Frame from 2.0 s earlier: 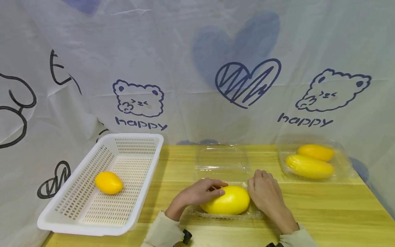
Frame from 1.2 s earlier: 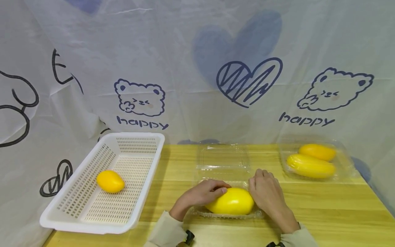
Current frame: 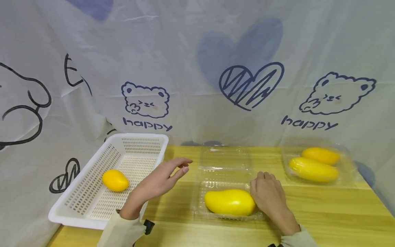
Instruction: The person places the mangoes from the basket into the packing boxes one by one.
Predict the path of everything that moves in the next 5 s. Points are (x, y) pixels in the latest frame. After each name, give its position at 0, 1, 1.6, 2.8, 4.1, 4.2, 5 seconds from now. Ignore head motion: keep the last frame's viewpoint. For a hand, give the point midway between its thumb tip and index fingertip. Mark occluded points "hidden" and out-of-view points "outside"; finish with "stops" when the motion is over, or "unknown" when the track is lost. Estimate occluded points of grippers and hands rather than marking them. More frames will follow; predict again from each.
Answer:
small orange mango: (115, 180) (115, 180) (115, 180) (117, 178) (117, 153) (118, 153) (140, 145)
left hand: (190, 163) (144, 150) (125, 164) (127, 177) (128, 143) (128, 142) (146, 129)

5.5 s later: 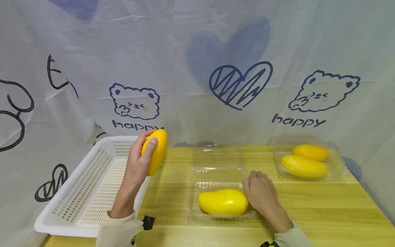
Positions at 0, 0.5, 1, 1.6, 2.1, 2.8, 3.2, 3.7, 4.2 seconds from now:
small orange mango: (154, 152) (174, 156) (184, 159) (196, 163) (208, 172) (216, 181) stops
left hand: (159, 134) (173, 139) (185, 148) (200, 156) (208, 166) (213, 173) (214, 174) (214, 177) (211, 179)

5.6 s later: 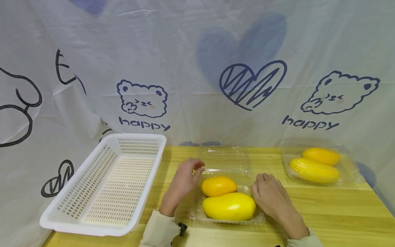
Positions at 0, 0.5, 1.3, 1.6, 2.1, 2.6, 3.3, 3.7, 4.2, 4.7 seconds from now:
large yellow mango: (230, 207) (230, 207) (230, 207) (230, 207) (230, 207) (228, 201) (226, 187) (227, 180) (226, 176) (225, 177)
small orange mango: (219, 187) (219, 187) (219, 187) (219, 187) (219, 187) (216, 183) (217, 170) (217, 164) stops
clear plastic clamshell box: (226, 191) (227, 191) (227, 190) (226, 189) (226, 186) (225, 184) (225, 176) (224, 171) stops
left hand: (202, 165) (192, 159) (198, 160) (198, 158) (197, 154) (194, 147) (199, 150) (201, 158) (204, 163) (203, 167)
right hand: (252, 182) (252, 182) (252, 183) (252, 183) (252, 182) (248, 177) (246, 167) (246, 162) (245, 158) (248, 163)

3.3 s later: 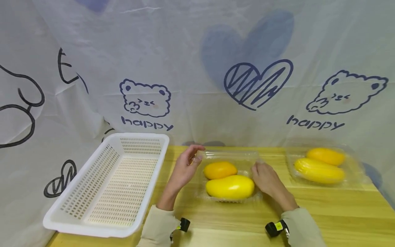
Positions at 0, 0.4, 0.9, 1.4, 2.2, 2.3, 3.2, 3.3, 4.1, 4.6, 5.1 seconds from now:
large yellow mango: (230, 187) (231, 181) (230, 177) stops
small orange mango: (220, 170) (220, 165) stops
left hand: (202, 151) (205, 159) (207, 163) (206, 167) (208, 167) (213, 169) (249, 187) (249, 185) (251, 183) stops
right hand: (250, 167) (250, 162) (248, 158) (251, 163) (252, 172) (252, 172) (252, 173) stops

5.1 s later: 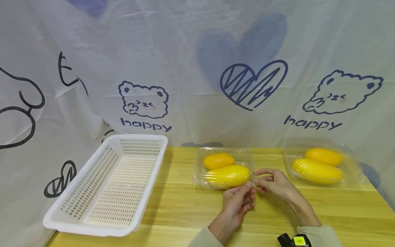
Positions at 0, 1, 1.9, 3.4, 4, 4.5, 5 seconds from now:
left hand: (249, 182) (241, 193) (194, 166) (194, 171) stops
right hand: (251, 175) (250, 173) (250, 173) (222, 183) (201, 185) (197, 181) (196, 179)

